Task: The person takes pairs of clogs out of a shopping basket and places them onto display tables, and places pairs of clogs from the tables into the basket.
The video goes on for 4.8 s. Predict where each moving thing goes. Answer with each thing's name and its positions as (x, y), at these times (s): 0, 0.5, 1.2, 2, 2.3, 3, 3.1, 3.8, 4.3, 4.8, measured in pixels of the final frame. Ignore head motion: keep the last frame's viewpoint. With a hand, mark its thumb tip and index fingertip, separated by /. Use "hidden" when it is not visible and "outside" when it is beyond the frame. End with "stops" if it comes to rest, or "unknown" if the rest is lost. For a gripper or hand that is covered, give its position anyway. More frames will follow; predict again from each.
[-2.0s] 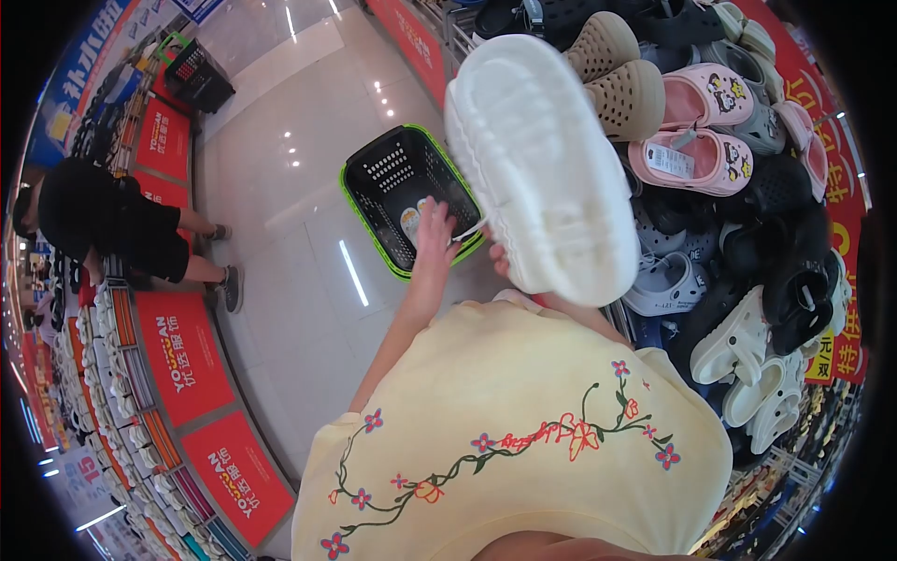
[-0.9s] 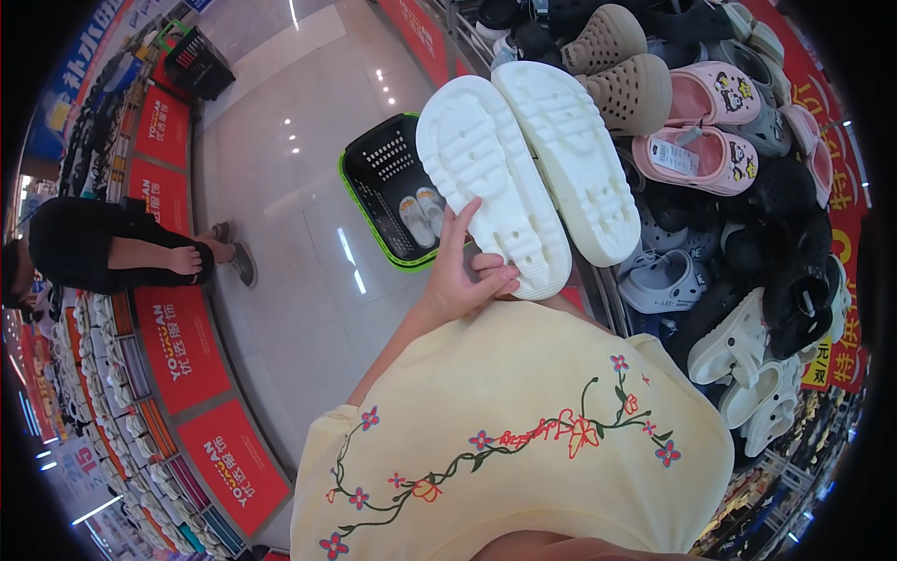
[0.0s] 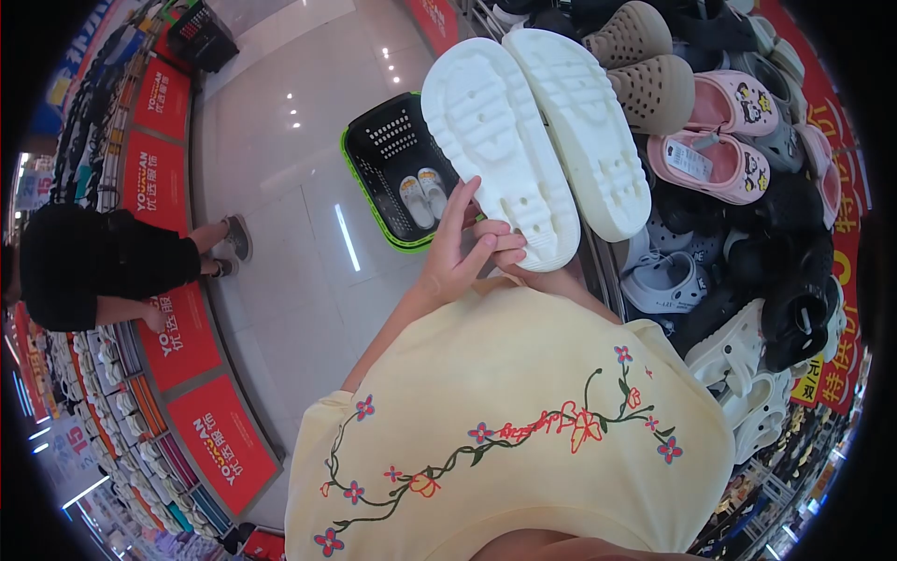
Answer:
pair of white clogs: (537, 146) (535, 134) (529, 140) (461, 186) (441, 185) (423, 187) stops
pair of pink cartoon clogs: (713, 136) (713, 136) (713, 136) (713, 136) (713, 136) (713, 136) (713, 136) (726, 134) (677, 135) (677, 135)
left hand: (484, 236)/(470, 182) (480, 228)/(463, 177) (477, 237)/(462, 190) (404, 288)/(388, 270) (398, 324)/(384, 312) (421, 297)/(411, 284) (426, 292)/(417, 279) (478, 227)/(477, 209) (510, 119)/(508, 103) (500, 133)/(501, 123)
right hand: (525, 197)/(483, 210) (522, 182)/(477, 200) (523, 185)/(472, 201) (473, 206)/(465, 210) (455, 193)/(455, 194) (505, 245)/(507, 242) (501, 240)/(501, 238) (728, 170)/(747, 170) (660, 76)/(704, 63) (699, 69)/(734, 73)

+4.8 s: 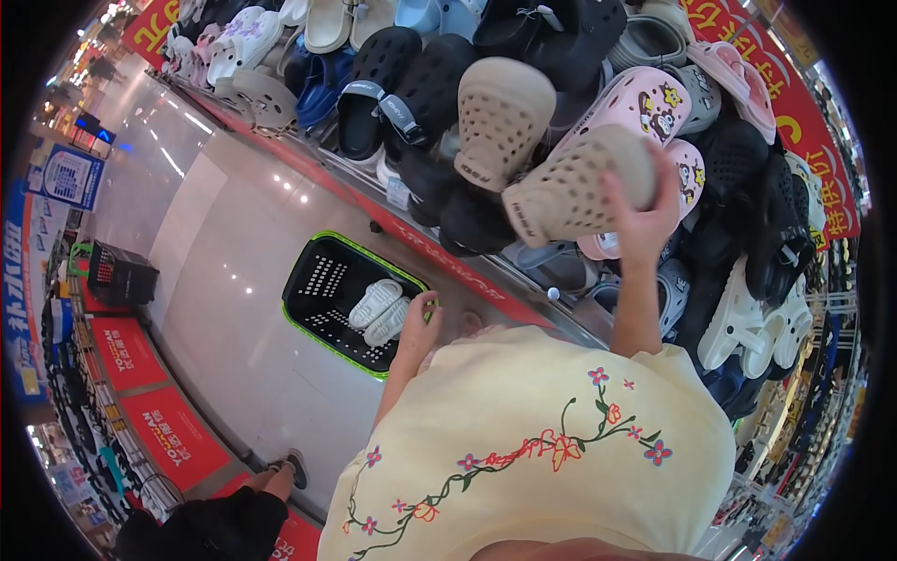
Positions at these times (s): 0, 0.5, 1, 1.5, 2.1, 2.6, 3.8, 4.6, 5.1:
pair of beige perforated clogs: (544, 157) (513, 156) (406, 243) (385, 237) (329, 229) (338, 238) (345, 245) (308, 281) (308, 281)
pair of pink cartoon clogs: (646, 146) (646, 146) (646, 146) (646, 146) (646, 146) (646, 146) (646, 146) (646, 146) (596, 209)
left hand: (441, 311)/(435, 295) (310, 283)/(323, 246) (312, 318)/(328, 301) (313, 338)/(314, 313) (292, 332)/(296, 315) (299, 332)/(304, 317) (326, 372)/(322, 355) (309, 363)/(302, 349) (349, 344)/(347, 326)
right hand: (607, 174)/(647, 144) (657, 160)/(639, 133) (456, 195)/(467, 178) (409, 203)/(427, 177) (322, 321)/(351, 252) (315, 327)/(318, 289) (331, 307)/(319, 283) (357, 235)/(352, 221) (604, 228)/(643, 210)

